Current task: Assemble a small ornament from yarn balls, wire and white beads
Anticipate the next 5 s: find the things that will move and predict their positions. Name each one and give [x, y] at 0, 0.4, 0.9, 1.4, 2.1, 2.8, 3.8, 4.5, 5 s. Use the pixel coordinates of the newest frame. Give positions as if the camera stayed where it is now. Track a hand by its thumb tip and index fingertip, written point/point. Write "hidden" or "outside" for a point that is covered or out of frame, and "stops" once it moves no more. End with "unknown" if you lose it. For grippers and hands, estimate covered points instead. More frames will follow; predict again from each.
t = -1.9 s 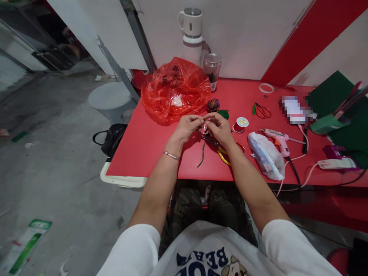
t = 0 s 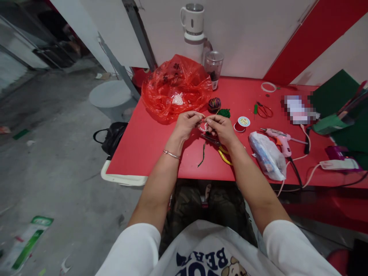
left hand: [204, 117]/[203, 118] [203, 115]/[202, 116] [207, 120]/[207, 118] [202, 120]/[201, 121] [203, 117]/[201, 114] [210, 123]/[208, 122] [214, 118]/[209, 126] [214, 121]/[211, 126] [215, 123]/[211, 132]
right hand: [205, 118]/[205, 122] [206, 119]/[206, 122] [208, 114]/[210, 119] [208, 116]/[208, 120] [205, 120]/[202, 116] [207, 116]/[205, 119] [213, 113]/[208, 116] [211, 112]/[211, 120] [212, 113]/[212, 119]

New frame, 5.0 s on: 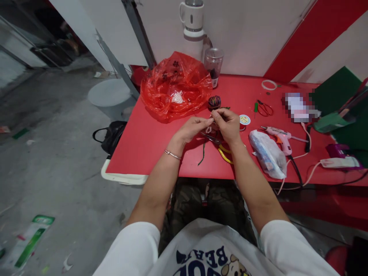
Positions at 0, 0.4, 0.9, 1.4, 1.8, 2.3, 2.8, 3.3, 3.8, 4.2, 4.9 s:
wire strung with white beads: [209, 125] [209, 117] [206, 118] [206, 117] [215, 116] [220, 115] [231, 111] [239, 107] stops
small dark yarn ornament with bead loop: hidden hidden hidden hidden [209, 129] [209, 129] [209, 129] [208, 125] [199, 113] [207, 113] [207, 113]
green and multicolored yarn ornament piece: hidden hidden hidden hidden hidden [224, 133] [224, 133] [224, 133] [224, 133] [229, 131] [207, 116]
left hand: [215, 121]/[211, 130] [212, 117]/[211, 117] [203, 105]/[202, 110] [207, 108]/[203, 114] [206, 109]/[201, 115] [209, 117]/[203, 121] [206, 115]/[201, 120] [213, 130]/[208, 128] [204, 115]/[202, 111] [229, 135]/[228, 128] [210, 123]/[210, 113]
right hand: [212, 111]/[212, 117] [212, 112]/[206, 110] [206, 116]/[206, 111] [204, 116]/[203, 116] [208, 112]/[209, 112] [211, 111]/[213, 111] [222, 106]/[223, 106] [232, 101]/[231, 101] [237, 99]/[236, 99] [237, 100]/[235, 100] [234, 102]/[232, 100]

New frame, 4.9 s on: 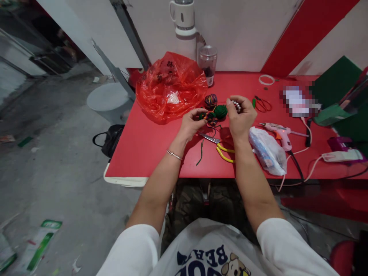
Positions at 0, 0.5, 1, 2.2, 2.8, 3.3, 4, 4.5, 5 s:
wire strung with white beads: [237, 105] [220, 112] [216, 113] [214, 111] [215, 111] [203, 118] [215, 115] [210, 115] hidden
green and multicolored yarn ornament piece: [201, 116] [205, 117] [204, 119] [208, 123] [206, 121] [203, 122] [206, 125] [202, 120] [206, 124]
left hand: [207, 122]/[206, 112] [206, 124]/[209, 108] [208, 124]/[211, 118] [211, 128]/[213, 121] [202, 123]/[204, 118] [199, 122]/[200, 119] [203, 128]/[206, 123] [199, 121]/[201, 116] [206, 127]/[209, 120]
right hand: [229, 100]/[227, 97] [215, 110]/[211, 109] [209, 113]/[207, 110] [210, 109]/[212, 103] [215, 105]/[213, 102] [208, 124]/[197, 115] [208, 114]/[206, 109] [209, 111]/[208, 110] [201, 113]/[203, 117]

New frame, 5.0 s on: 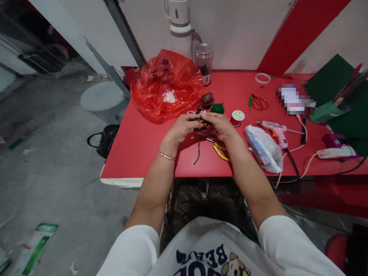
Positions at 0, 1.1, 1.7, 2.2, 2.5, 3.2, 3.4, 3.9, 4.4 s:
green and multicolored yarn ornament piece: [202, 123] [201, 120] [201, 118] [202, 117] [203, 118] [197, 116] [197, 114] [196, 112] [201, 117]
left hand: [202, 126]/[205, 118] [203, 127]/[206, 113] [199, 124]/[200, 114] [199, 123]/[200, 114] [202, 123]/[203, 117] [194, 115]/[195, 113] [194, 114]/[196, 112] [194, 112]/[194, 111] [200, 118]/[199, 115]
right hand: [197, 112]/[200, 115] [202, 112]/[203, 113] [203, 111]/[207, 114] [201, 112]/[206, 114] [199, 109]/[205, 115] [202, 114]/[198, 111] [203, 111]/[199, 112] [200, 115]/[199, 115] [203, 103]/[201, 119]

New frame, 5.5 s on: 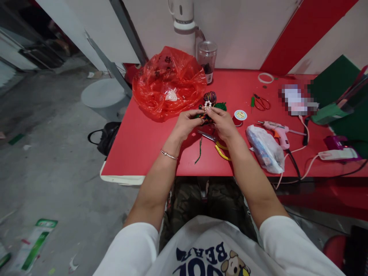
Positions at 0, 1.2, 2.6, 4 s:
green and multicolored yarn ornament piece: [205, 117] [202, 106] [208, 107] [203, 112]
left hand: [204, 122]/[207, 113] [200, 110]/[202, 104] [203, 112]/[205, 107] [209, 115]/[205, 108]
right hand: [204, 106]/[201, 108] [200, 112]/[209, 112] [215, 101]/[210, 115] [207, 109]/[207, 103]

